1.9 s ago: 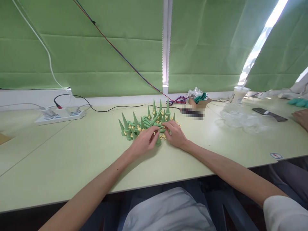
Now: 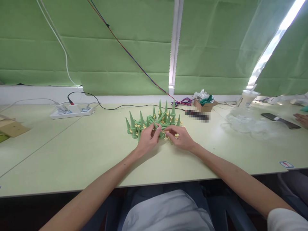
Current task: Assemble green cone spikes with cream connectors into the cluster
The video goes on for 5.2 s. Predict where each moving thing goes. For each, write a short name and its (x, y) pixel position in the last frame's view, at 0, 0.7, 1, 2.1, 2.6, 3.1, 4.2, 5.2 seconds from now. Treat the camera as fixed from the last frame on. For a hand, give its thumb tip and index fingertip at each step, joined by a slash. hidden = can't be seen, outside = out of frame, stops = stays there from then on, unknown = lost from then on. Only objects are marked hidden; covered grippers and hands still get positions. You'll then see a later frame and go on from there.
green cone spike: (157, 128) (158, 130) (159, 131) (165, 127) (165, 138) (166, 126) (165, 130) (164, 133)
left hand: (161, 127)/(161, 131) (162, 129)/(160, 133) (162, 130)/(160, 135) (158, 127)/(159, 134) (165, 133)/(158, 140) (165, 132)/(161, 130) (165, 135)/(166, 135) (163, 128)/(162, 142)
right hand: (166, 132)/(164, 134) (166, 133)/(164, 133) (165, 132)/(165, 134) (170, 125)/(172, 131) (168, 128)/(173, 136) (170, 125)/(174, 135) (168, 128)/(176, 135) (169, 128)/(172, 135)

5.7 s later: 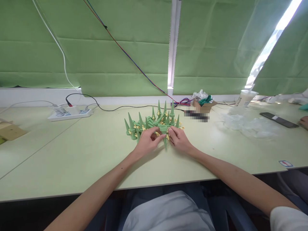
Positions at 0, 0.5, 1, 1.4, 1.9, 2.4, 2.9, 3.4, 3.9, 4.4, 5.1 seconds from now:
green cone spike: (165, 137) (165, 127) (164, 134) (164, 132) (163, 129) (166, 134) (164, 132) (163, 131) (163, 133) (164, 131) (164, 127)
left hand: (166, 135)/(160, 138) (163, 130)/(160, 134) (163, 129)/(162, 142) (166, 138)/(164, 136) (160, 128)/(159, 142) (165, 132)/(164, 142) (165, 136)/(159, 139) (164, 134)/(159, 137) (162, 127)/(163, 140) (166, 135)/(164, 138) (163, 132)/(162, 130)

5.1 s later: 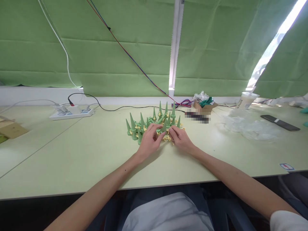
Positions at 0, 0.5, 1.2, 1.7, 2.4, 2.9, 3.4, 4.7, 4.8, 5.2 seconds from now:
green cone spike: (165, 128) (165, 131) (166, 135) (168, 138) (164, 131) (166, 133) (166, 131) (166, 135) (166, 135) (168, 137)
left hand: (165, 133)/(163, 130) (163, 129)/(163, 143) (165, 131)/(163, 146) (168, 137)/(161, 138) (160, 125)/(166, 142) (166, 133)/(165, 142) (167, 137)/(165, 136) (165, 130)/(163, 146) (165, 131)/(162, 146) (170, 138)/(163, 141)

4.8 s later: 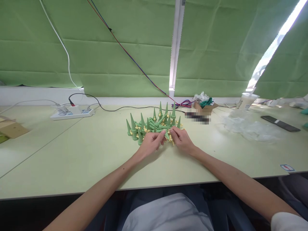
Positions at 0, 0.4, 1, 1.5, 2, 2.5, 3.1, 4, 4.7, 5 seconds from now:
green cone spike: (167, 135) (169, 138) (166, 133) (165, 132) (167, 136) (166, 132) stops
left hand: (165, 131)/(162, 146) (170, 138)/(163, 141) (167, 133)/(164, 143) (162, 128)/(167, 144) (165, 133)/(164, 146) (169, 139)/(164, 140) (168, 138)/(165, 137) (167, 134)/(164, 132) (168, 135)/(163, 138) (168, 135)/(163, 138)

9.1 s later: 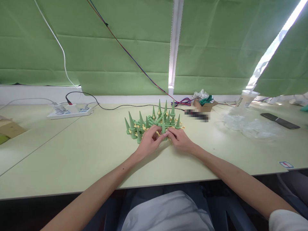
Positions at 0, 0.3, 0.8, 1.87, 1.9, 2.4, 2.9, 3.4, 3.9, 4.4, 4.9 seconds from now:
left hand: (167, 133)/(162, 135) (167, 133)/(162, 135) (167, 133)/(162, 135) (167, 133)/(162, 135) (166, 133)/(162, 135) (167, 134)/(163, 134) (167, 134)/(164, 134) (167, 136)/(166, 135) (165, 136)/(167, 133) (163, 131)/(162, 126) (165, 129)/(165, 129)

